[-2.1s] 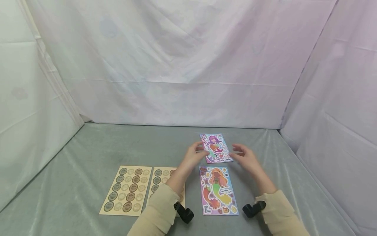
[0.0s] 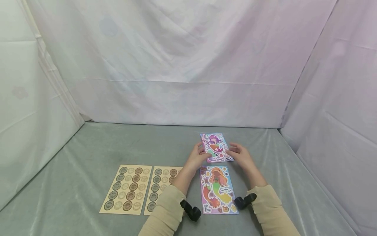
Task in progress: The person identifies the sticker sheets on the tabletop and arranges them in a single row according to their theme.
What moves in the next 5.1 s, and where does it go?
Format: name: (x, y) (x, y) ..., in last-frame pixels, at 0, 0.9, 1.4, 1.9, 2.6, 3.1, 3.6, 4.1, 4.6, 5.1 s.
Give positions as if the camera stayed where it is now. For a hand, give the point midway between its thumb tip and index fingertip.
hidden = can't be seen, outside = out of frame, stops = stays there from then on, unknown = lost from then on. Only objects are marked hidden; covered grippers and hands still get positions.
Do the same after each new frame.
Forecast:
purple-haired mermaid sticker sheet: (216, 147) (217, 148) (216, 147) (216, 146) (217, 143) (219, 142) (222, 143) (225, 144) (228, 146) (231, 148)
left hand: (207, 149) (206, 149) (205, 149) (204, 148) (204, 145) (205, 144) (209, 144) (212, 145) (214, 147) (217, 148)
right hand: (230, 148) (232, 149) (231, 149) (231, 149) (234, 147) (236, 145) (238, 144) (241, 144) (244, 145) (245, 149)

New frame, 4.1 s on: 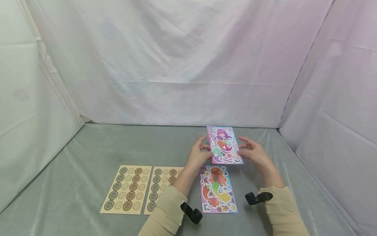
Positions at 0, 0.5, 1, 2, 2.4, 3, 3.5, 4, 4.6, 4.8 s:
purple-haired mermaid sticker sheet: (224, 144) (227, 146) (229, 148) (237, 157) (240, 161) (243, 167) (246, 171) (248, 173) (250, 177) (250, 179)
left hand: (210, 145) (213, 147) (216, 148) (225, 156) (227, 160) (230, 165) (232, 169) (234, 171) (235, 176) (235, 177)
right hand: (240, 144) (242, 145) (243, 149) (252, 158) (255, 161) (258, 167) (262, 171) (264, 173) (265, 176) (265, 176)

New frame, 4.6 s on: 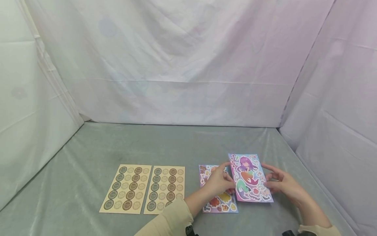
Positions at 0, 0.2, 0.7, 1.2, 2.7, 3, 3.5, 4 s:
purple-haired mermaid sticker sheet: (250, 177) (250, 179) (250, 182) (251, 185) (251, 188) stops
left hand: (235, 175) (235, 177) (235, 181) (237, 185) (236, 187) (237, 187) (238, 186) (240, 184)
right hand: (265, 175) (265, 176) (265, 179) (265, 181) (264, 184) stops

